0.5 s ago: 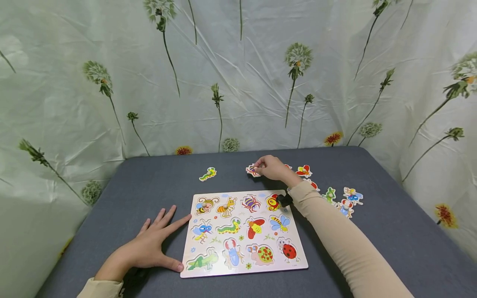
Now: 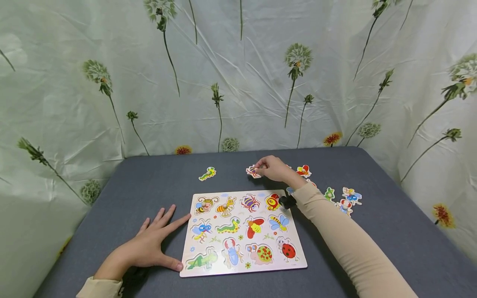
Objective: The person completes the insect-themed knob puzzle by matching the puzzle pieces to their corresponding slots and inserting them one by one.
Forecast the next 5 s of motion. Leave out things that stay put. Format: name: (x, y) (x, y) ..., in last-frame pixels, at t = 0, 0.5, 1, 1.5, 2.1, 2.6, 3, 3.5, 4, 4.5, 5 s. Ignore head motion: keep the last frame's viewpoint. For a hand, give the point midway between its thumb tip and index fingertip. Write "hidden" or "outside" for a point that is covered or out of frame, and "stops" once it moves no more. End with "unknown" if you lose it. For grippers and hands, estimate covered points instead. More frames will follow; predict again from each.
red and purple spider puzzle piece: (253, 171) (254, 174) (253, 179) (252, 184) (251, 193) (250, 201) stops
right hand: (253, 171) (253, 175) (252, 179) (252, 185) (250, 193) (249, 200) (248, 202) stops

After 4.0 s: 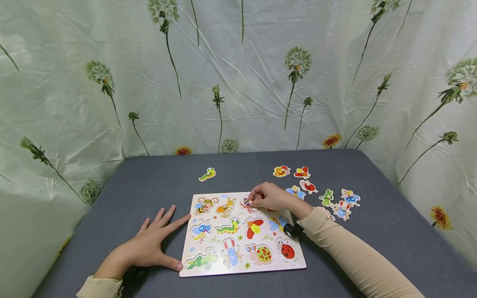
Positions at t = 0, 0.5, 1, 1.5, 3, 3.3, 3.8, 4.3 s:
right hand: (248, 205) (248, 206) (248, 206) (250, 199) (275, 170) (279, 170) stops

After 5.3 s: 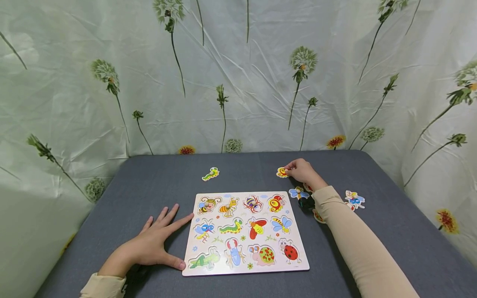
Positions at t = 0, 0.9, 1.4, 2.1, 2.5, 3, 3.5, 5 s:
yellow bug puzzle piece with red head: (284, 171) (283, 173) (283, 174) (280, 179) (279, 185) (278, 191) (277, 197) (275, 203)
right hand: (284, 172) (283, 172) (283, 174) (281, 179) (279, 184) (278, 191) (276, 197) (274, 205)

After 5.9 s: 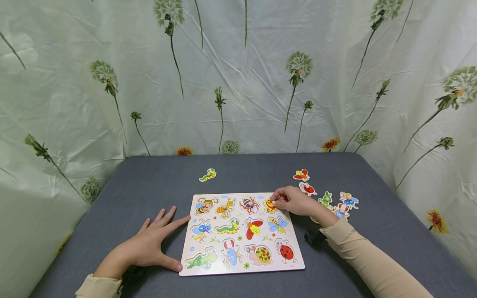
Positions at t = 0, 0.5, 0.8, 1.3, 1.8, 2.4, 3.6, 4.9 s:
right hand: (270, 205) (271, 205) (271, 204) (282, 199) (305, 197) (331, 197) (348, 200) (357, 203)

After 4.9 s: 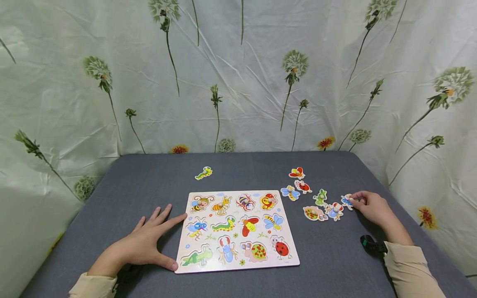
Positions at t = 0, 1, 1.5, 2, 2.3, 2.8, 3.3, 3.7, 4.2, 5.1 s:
blue ant puzzle piece: (348, 201) (347, 201) (348, 201) (349, 201) (349, 201) (350, 201) (344, 196) (330, 194) (318, 193) (292, 191)
right hand: (351, 201) (353, 202) (352, 201) (353, 203) (352, 203) (352, 202) (345, 198) (331, 196) (318, 195) (294, 191)

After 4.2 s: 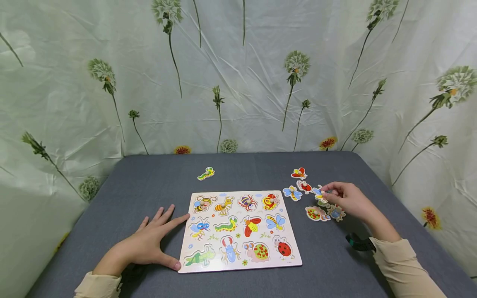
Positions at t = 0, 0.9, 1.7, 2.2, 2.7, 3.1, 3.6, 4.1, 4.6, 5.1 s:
blue ant puzzle piece: (320, 193) (294, 191) (270, 190) (257, 192) (248, 196) (241, 200) (229, 208) (215, 214) (206, 221) (200, 227)
right hand: (321, 195) (296, 192) (272, 193) (258, 195) (249, 198) (240, 202) (227, 210) (214, 216) (204, 223) (198, 228)

